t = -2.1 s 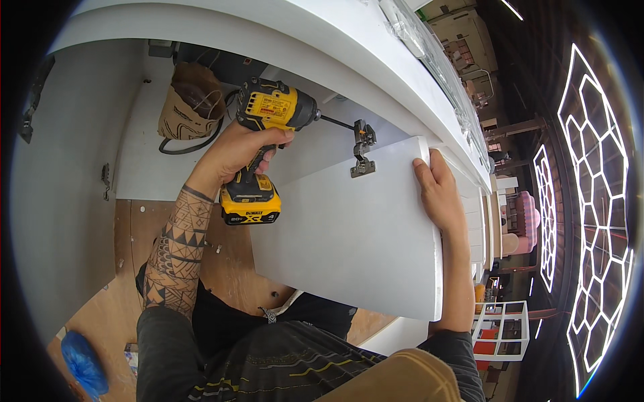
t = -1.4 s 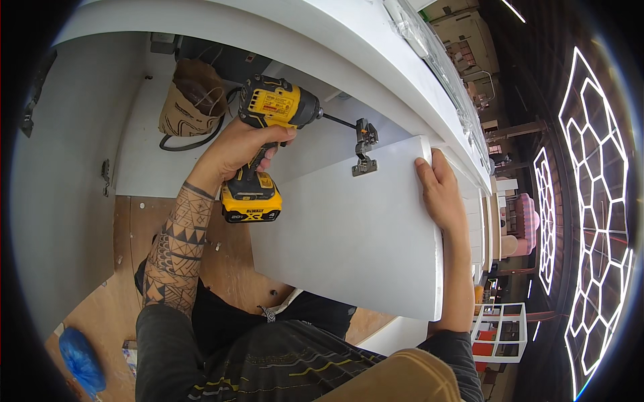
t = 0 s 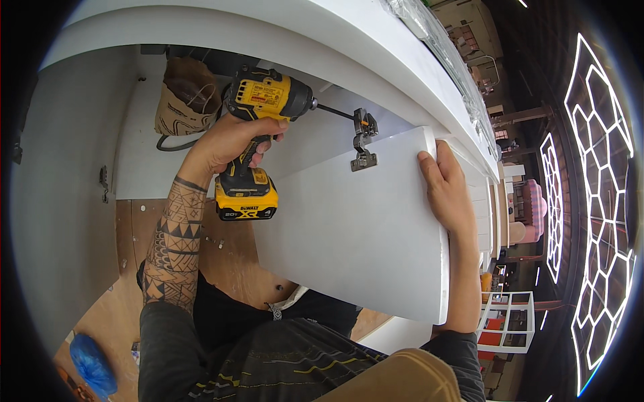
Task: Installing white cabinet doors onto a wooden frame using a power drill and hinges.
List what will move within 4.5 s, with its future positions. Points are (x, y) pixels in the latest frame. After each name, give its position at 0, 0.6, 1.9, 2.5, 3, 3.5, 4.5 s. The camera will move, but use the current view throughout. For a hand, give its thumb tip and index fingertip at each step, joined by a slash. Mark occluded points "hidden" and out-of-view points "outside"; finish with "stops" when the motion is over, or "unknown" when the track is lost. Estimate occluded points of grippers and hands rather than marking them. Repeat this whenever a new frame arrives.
yellow and black cordless drill: (252, 139) (257, 141) (209, 136) (191, 155) (208, 147) (223, 163) (229, 168)
left hand: (285, 125)/(285, 128) (287, 127)/(286, 128) (220, 102)/(221, 110) (211, 105)/(216, 111) (222, 105)/(226, 110) (245, 145)/(244, 148) (248, 144)/(250, 151)
right hand: (427, 152)/(428, 146) (422, 148)/(425, 142) outside unknown

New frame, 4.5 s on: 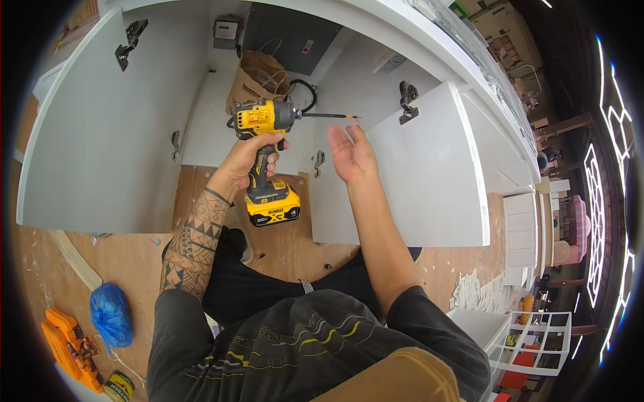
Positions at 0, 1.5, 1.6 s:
yellow and black cordless drill: (264, 156) (258, 176) (260, 175)
left hand: (281, 135)/(284, 143) (271, 154)/(272, 165) (272, 155)/(272, 166)

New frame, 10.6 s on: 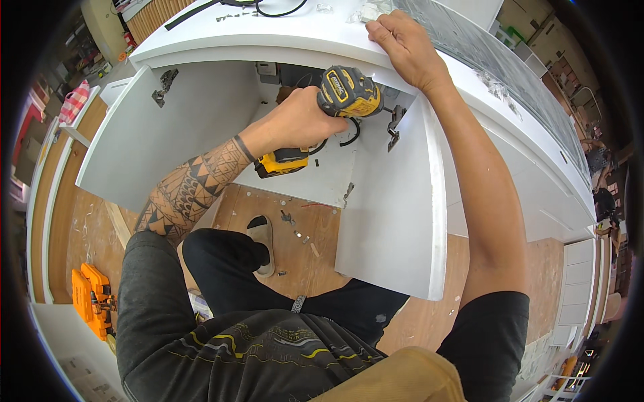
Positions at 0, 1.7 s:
yellow and black cordless drill: (320, 116) (288, 213)
left hand: (337, 126)/(337, 113) (298, 202)/(299, 208)

